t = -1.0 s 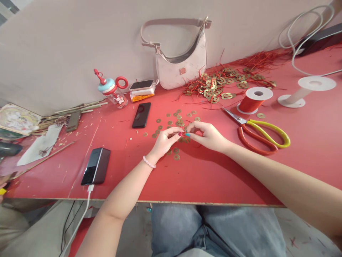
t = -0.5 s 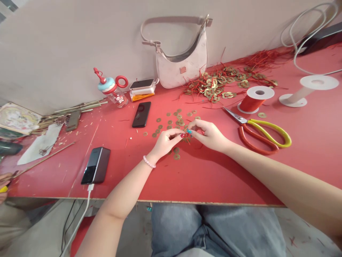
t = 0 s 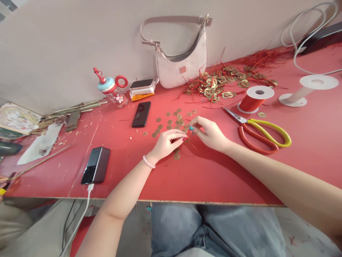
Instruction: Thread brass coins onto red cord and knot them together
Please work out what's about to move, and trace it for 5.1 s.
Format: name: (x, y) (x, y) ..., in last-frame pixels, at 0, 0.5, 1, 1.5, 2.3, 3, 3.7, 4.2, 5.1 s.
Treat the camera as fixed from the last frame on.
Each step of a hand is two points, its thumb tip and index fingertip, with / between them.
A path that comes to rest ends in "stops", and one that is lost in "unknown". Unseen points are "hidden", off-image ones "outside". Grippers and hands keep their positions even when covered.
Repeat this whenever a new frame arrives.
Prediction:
red cord with strung brass coins: (186, 136) (187, 137) (183, 134) (181, 133) (180, 134) (182, 135) (183, 135) (189, 140) (178, 131)
left hand: (185, 139)/(188, 138) (185, 140)/(189, 140) (180, 135)/(182, 133) (177, 134)/(179, 132) (179, 134)/(183, 132) (180, 136)/(183, 133) (181, 136)/(184, 134) (186, 143)/(189, 143) (176, 128)/(177, 125)
right hand: (193, 128)/(193, 129) (195, 127)/(193, 127) (189, 135)/(188, 134) (189, 138)/(186, 138) (188, 135)/(181, 136) (190, 135)/(187, 135) (189, 136)/(187, 135) (195, 122)/(196, 122) (184, 150)/(179, 151)

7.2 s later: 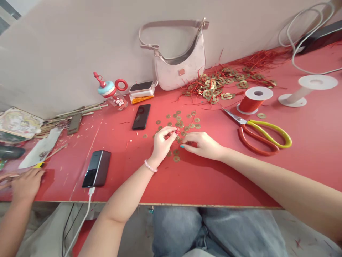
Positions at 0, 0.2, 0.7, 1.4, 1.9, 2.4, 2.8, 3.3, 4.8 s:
red cord with strung brass coins: (178, 134) (180, 135) (182, 136) (188, 140) (184, 136) (177, 131) (172, 130) (175, 131) (186, 138)
left hand: (178, 132)/(179, 130) (179, 134)/(181, 132) (181, 137)/(184, 135) (185, 142)/(188, 142) (182, 138)/(185, 137) (175, 130)/(177, 127) (170, 126)/(171, 124) (172, 128)/(173, 126) (185, 140)/(187, 138)
right hand: (183, 145)/(185, 148) (184, 140)/(185, 141) (185, 137)/(184, 136) (207, 113)/(210, 114) (189, 126)/(192, 127) (189, 137)/(183, 127) (197, 135)/(186, 128) (193, 138)/(182, 138) (190, 129)/(188, 131)

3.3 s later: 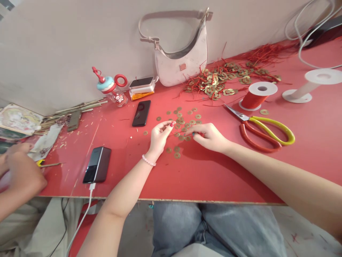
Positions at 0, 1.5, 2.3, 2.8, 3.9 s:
red cord with strung brass coins: (175, 128) (186, 134) (182, 132) (181, 133) (175, 137)
left hand: (173, 124)/(174, 122) (186, 137)/(188, 134) (181, 134)/(182, 131) (179, 132)/(181, 130) (149, 109)/(140, 104)
right hand: (194, 134)/(183, 134) (191, 125)/(189, 128) (190, 131)/(188, 129) (188, 135)/(185, 137) (187, 133)/(187, 137)

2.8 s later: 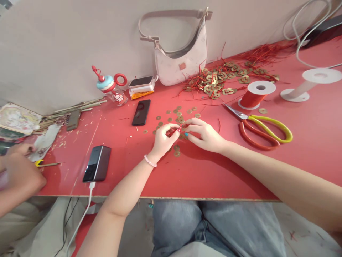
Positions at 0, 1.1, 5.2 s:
left hand: (179, 131)/(181, 129) (149, 109)/(139, 104) unknown
right hand: (188, 134)/(185, 136) (187, 132)/(187, 135) (189, 126)/(189, 131)

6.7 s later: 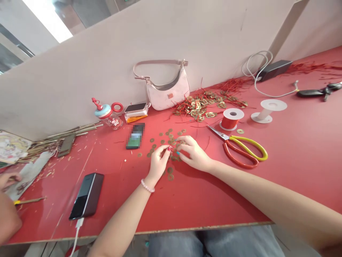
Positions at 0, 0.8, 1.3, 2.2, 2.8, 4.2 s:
red cord with strung brass coins: (172, 150) (168, 148) (176, 152) (175, 154) (173, 155) (162, 154)
left hand: (170, 148)/(172, 148) (166, 147)/(167, 145) (173, 154)/(175, 151) (172, 154)/(176, 152) (175, 156)/(177, 155) (161, 144)/(161, 141)

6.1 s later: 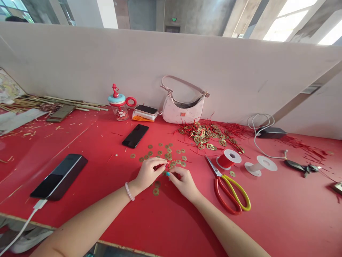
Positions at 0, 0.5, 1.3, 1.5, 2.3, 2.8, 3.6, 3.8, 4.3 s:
red cord with strung brass coins: (167, 167) (169, 168) (172, 172) (172, 172) (172, 175) (166, 164) (161, 163) stops
left hand: (165, 164)/(169, 163) (166, 166)/(170, 165) (169, 173)/(173, 173) (169, 173)/(172, 173) (171, 176)/(174, 177) (165, 164)/(168, 162) (162, 158)/(165, 155) stops
right hand: (168, 173)/(168, 179) (169, 173)/(169, 161) (188, 158)/(185, 154) (188, 158)/(185, 153) (185, 163)/(179, 155) (178, 165)/(172, 161) (176, 174)/(170, 165) (177, 176)/(171, 167) (179, 178)/(171, 170)

